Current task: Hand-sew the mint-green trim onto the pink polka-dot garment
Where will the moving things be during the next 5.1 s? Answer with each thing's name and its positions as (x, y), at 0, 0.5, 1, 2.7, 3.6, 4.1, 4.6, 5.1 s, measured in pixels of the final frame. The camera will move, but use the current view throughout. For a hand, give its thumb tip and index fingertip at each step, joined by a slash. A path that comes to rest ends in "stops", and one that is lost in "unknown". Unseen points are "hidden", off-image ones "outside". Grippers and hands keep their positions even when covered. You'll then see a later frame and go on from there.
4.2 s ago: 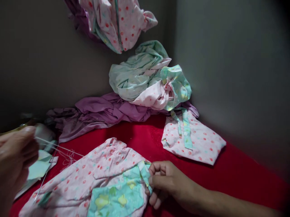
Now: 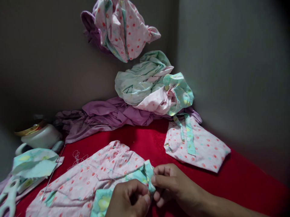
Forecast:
sewing needle with white thread: hidden hidden hidden hidden hidden hidden (144, 188) (58, 144)
right hand: (151, 183)/(154, 184) (151, 187)/(153, 187) (151, 185)/(153, 185) (147, 193)/(150, 191) (151, 190)/(151, 187) stops

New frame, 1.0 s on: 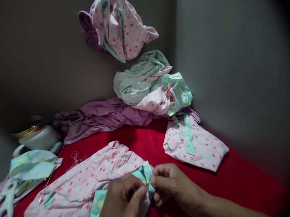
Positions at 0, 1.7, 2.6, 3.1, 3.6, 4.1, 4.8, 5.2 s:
pink polka-dot garment with mint-green pocket and trim: (96, 184) (95, 187) (97, 187) (98, 187) (94, 188) (97, 187) (90, 185) (96, 187)
sewing needle with white thread: hidden hidden hidden hidden (143, 188) (56, 145) (136, 171) (60, 138)
right hand: (150, 185)/(152, 185) (145, 193)/(149, 191) (150, 191)/(150, 187) (150, 190)/(150, 187) (149, 190)/(148, 187) (148, 190)/(150, 187) (149, 192)/(148, 188) (150, 192)/(150, 188)

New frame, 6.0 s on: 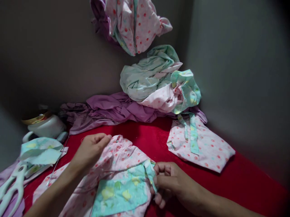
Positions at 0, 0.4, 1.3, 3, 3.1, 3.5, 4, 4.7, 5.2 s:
sewing needle with white thread: (84, 130) (91, 132) hidden hidden hidden hidden hidden hidden hidden
left hand: (113, 136)/(102, 146) (90, 129)/(86, 139) (153, 178)/(143, 189) unknown
right hand: (154, 184)/(152, 181) (154, 185)/(153, 182) (150, 184)/(153, 183) (153, 175)/(154, 179) (154, 175)/(155, 178) (156, 176)/(156, 178) (154, 179)/(155, 180) (152, 186)/(153, 188) (156, 187)/(155, 190)

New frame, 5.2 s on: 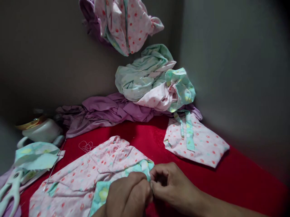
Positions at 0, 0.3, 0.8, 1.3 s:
pink polka-dot garment with mint-green pocket and trim: (100, 178) (99, 178) (92, 174) (99, 178)
sewing needle with white thread: hidden hidden (124, 155) (78, 134)
left hand: (139, 184)/(147, 195) (145, 175)/(148, 181) (132, 156)/(133, 167) (73, 129)/(69, 126)
right hand: (152, 186)/(151, 189) (149, 182)/(151, 184) (151, 181)/(152, 178) (152, 183)/(151, 178)

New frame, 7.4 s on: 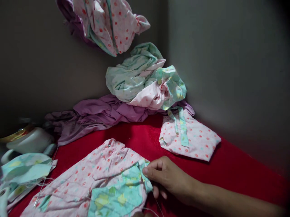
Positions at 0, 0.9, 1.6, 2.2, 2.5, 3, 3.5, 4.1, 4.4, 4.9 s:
pink polka-dot garment with mint-green pocket and trim: (94, 183) (92, 185) (84, 195) (87, 188) (89, 186) (89, 189) (89, 187) (92, 184) stops
right hand: (139, 170)/(152, 187) (149, 185)/(131, 166) (146, 167)/(130, 154) (131, 163)/(139, 166) (133, 168)/(137, 168) (137, 166)/(135, 168) (141, 166)/(141, 171) stops

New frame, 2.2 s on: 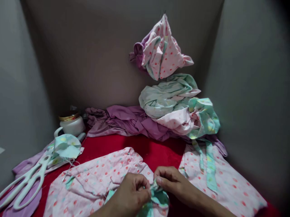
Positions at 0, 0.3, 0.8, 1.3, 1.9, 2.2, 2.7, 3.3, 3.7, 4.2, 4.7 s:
left hand: (150, 194)/(149, 196) (151, 193)/(149, 196) (151, 196)/(149, 200) (146, 181)/(149, 182) (145, 190)/(154, 194) (147, 194)/(152, 202) (146, 195)/(149, 207) (147, 194)/(149, 202) (147, 194)/(148, 202) (147, 190)/(145, 200) (150, 187)/(147, 197)
right hand: (154, 179)/(158, 187) (155, 185)/(156, 188) (157, 186)/(154, 187) (161, 188)/(160, 193) (161, 188)/(158, 191) (161, 188)/(159, 192) (160, 189)/(158, 191) (160, 188)/(158, 191) (158, 189)/(159, 195) (157, 191)/(156, 195) (159, 188)/(155, 192)

